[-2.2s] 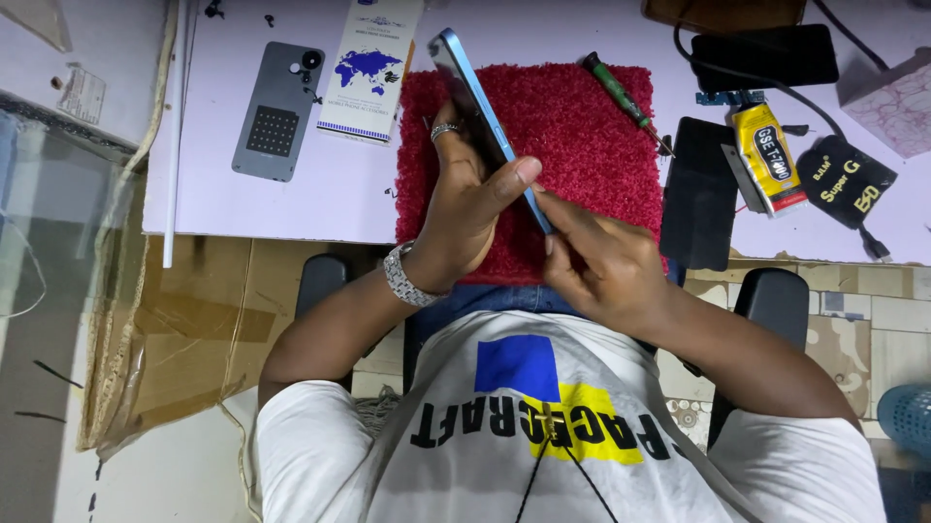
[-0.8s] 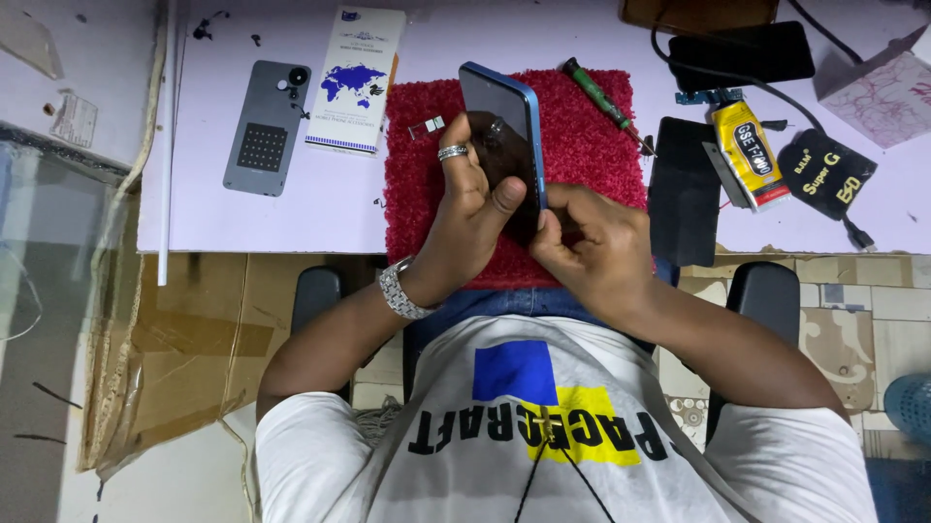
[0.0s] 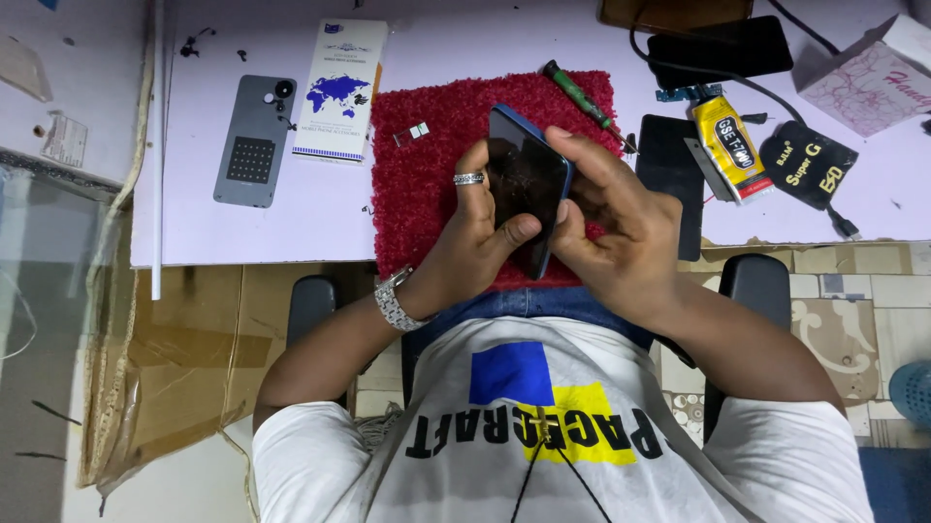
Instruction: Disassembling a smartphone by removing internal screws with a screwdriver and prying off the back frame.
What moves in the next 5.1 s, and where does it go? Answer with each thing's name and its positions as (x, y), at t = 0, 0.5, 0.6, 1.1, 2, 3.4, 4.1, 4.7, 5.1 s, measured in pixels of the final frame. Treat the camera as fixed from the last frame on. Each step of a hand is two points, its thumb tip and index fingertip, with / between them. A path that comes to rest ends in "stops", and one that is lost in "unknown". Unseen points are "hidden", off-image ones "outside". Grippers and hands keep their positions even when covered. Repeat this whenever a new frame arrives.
blue smartphone: (528, 183) (529, 187) (531, 189) (514, 186) (517, 202) (430, 166) (437, 159) (485, 143) (489, 143)
left hand: (538, 220)/(503, 136) (559, 267)/(502, 144) (558, 255)/(500, 142) (513, 213)/(486, 118) (509, 229)/(509, 153) (438, 142)/(369, 81) (487, 174)/(391, 87) (509, 196)/(409, 67) (548, 226)/(459, 117)
right hand: (563, 198)/(559, 139) (579, 204)/(575, 171) (581, 203)/(577, 175) (576, 233)/(571, 203) (557, 217)/(530, 161) (507, 241)/(505, 214) (504, 231)/(491, 206) (535, 206)/(518, 167) (531, 203)/(520, 172)

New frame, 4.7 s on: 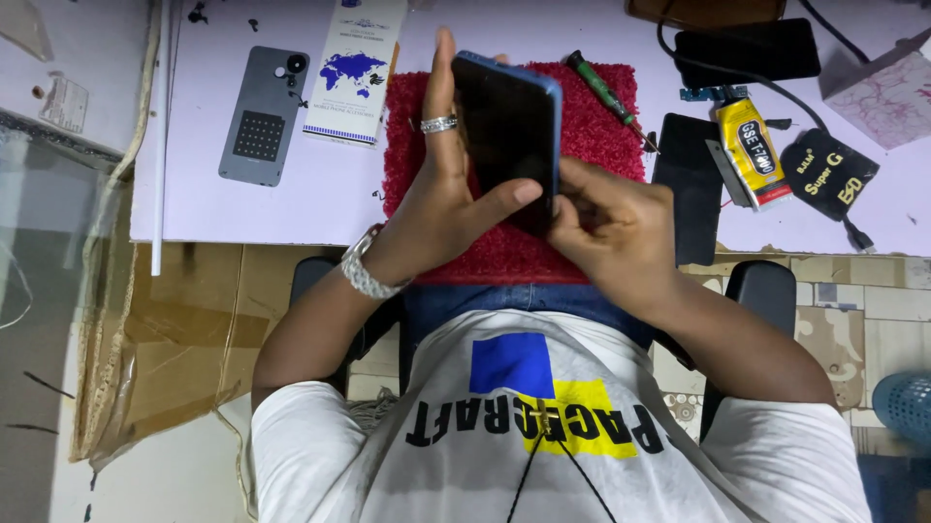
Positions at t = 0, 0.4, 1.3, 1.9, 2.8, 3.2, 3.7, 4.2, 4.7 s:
blue smartphone: (509, 134) (513, 134) (547, 154) (555, 159) (534, 146) (529, 144) (402, 184) (404, 201) (403, 203)
left hand: (531, 190)/(436, 49) (566, 223)/(483, 105) (575, 240)/(508, 119) (550, 223)/(512, 112) (497, 154)/(493, 98) (483, 140)/(492, 93) (487, 147)/(338, 141) (507, 219)/(339, 167) (475, 253)/(371, 147)
right hand: (554, 202)/(541, 160) (552, 198)/(543, 166) (581, 202)/(592, 121) (608, 191)/(605, 153) (600, 196)/(603, 160) (590, 189)/(592, 145) (478, 330)/(473, 253) (462, 347)/(448, 293) (460, 347)/(443, 298)

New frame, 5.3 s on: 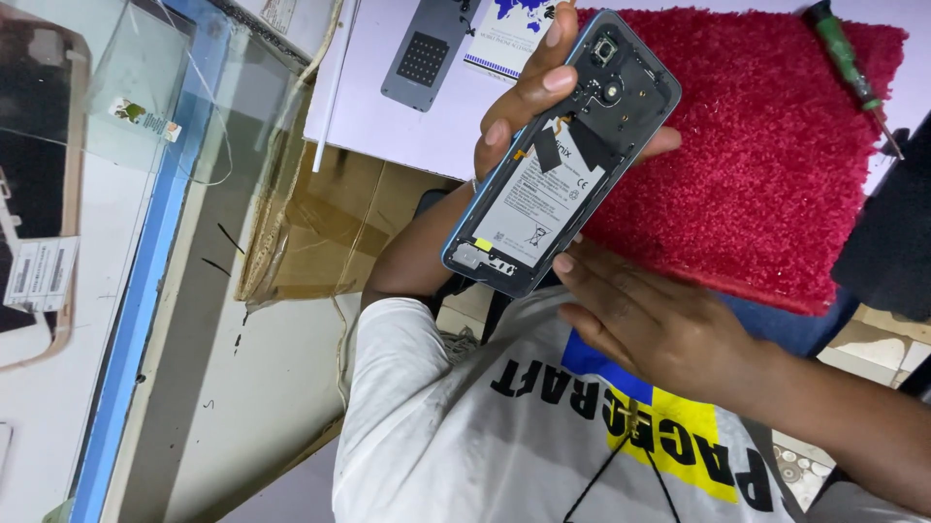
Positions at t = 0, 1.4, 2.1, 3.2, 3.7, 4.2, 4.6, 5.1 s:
blue smartphone: (561, 154) (585, 86) (577, 115) (568, 125) (574, 124) (566, 135) (558, 99) (563, 113)
left hand: (647, 236)/(566, 89) (504, 85)/(682, 59) (493, 159)/(671, 98) (484, 175)/(669, 114) (488, 179)/(671, 115) (482, 189)/(667, 127) (482, 152)/(644, 72) (491, 183)/(645, 90)
right hand: (566, 318)/(563, 266) (655, 216)/(638, 152) (657, 224)/(664, 146) (647, 250)/(669, 146) (659, 223)/(682, 137) (645, 247)/(670, 148) (675, 205)/(693, 184) (652, 218)/(660, 200)

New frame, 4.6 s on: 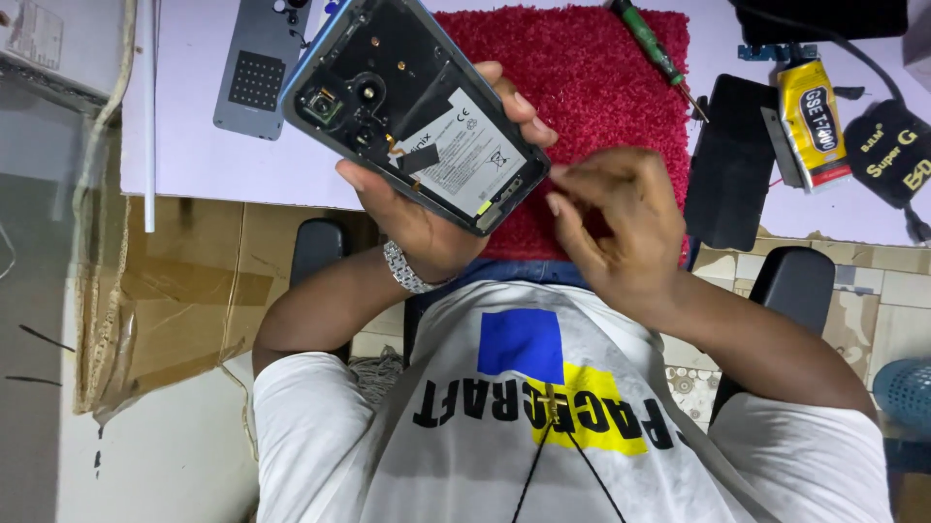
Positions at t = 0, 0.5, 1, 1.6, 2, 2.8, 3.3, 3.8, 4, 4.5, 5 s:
blue smartphone: (415, 110) (424, 125) (445, 120) (456, 121) (435, 122) (432, 120) (383, 97) (389, 86) (396, 80) (442, 73) (445, 73)
green screwdriver: (658, 54) (658, 54) (658, 54) (658, 54) (658, 54) (658, 54) (658, 54) (658, 54) (658, 54) (709, 54) (610, 191)
left hand: (347, 178)/(493, 72) (365, 212)/(498, 90) (381, 195)/(516, 85) (391, 181)/(531, 88) (361, 182)/(522, 87) (364, 185)/(520, 83) (291, 143)/(488, 65) (295, 118)/(483, 44) (307, 106)/(492, 38) (364, 70)/(514, 40) (373, 74)/(514, 44)
right hand: (551, 195)/(562, 173) (534, 211)/(537, 192) (544, 192)/(548, 189) (557, 195)/(561, 203) (545, 212)/(552, 204) (542, 220)/(546, 223) (586, 201)/(621, 196) (632, 103)/(639, 69) (625, 75)/(653, 20) (682, 60)/outside (612, 202)/(678, 214)

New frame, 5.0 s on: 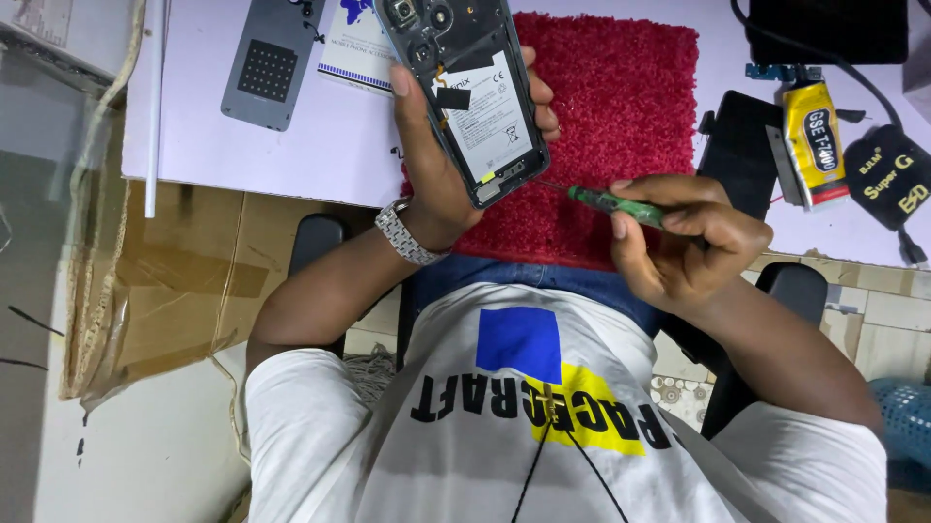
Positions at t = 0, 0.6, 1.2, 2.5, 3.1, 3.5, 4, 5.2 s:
green screwdriver: (618, 205) (603, 207) (599, 203) (603, 197) (607, 198) (611, 197) (605, 196) (608, 205)
right hand: (619, 216)/(684, 231) (603, 227)/(659, 232) (599, 235)/(619, 208) (615, 216)/(620, 189) (613, 213)/(627, 190) (616, 212)/(632, 203) (612, 209)/(629, 202) (620, 219)/(644, 210)

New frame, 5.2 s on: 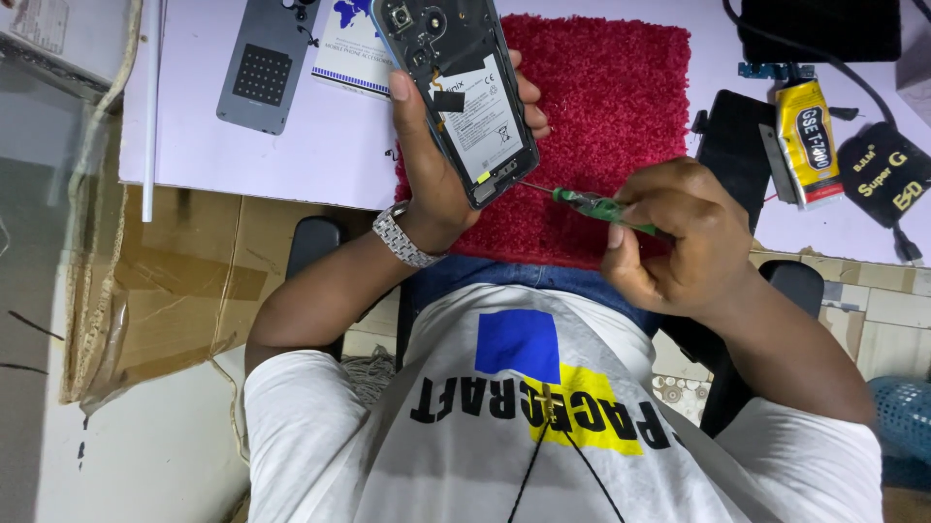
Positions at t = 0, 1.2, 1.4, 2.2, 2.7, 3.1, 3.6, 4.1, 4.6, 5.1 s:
blue smartphone: (457, 87) (456, 86) (467, 98) (478, 107) (455, 96) (456, 81) (477, 73) (588, 152) (576, 152) (582, 160)
green screwdriver: (599, 208) (604, 205) (647, 211) hidden hidden (707, 154) (656, 124) stops
left hand: (393, 85)/(518, 59) (393, 86)/(517, 59) (415, 137)/(521, 75) (421, 139)/(538, 87) (398, 130)/(524, 68) (375, 61)/(530, 48) (440, 76)/(541, 83) (619, 219)/(570, 104) (592, 222)/(568, 104) (600, 220)/(562, 105)
right hand: (614, 221)/(637, 212) (619, 221)/(639, 211) (659, 227)/(658, 223) (533, 179)/(536, 182) (596, 130)/(595, 129) (571, 124)/(589, 107) (555, 178)/(561, 146) (656, 145)/(654, 133) (614, 205)/(627, 130) (615, 196)/(626, 142)

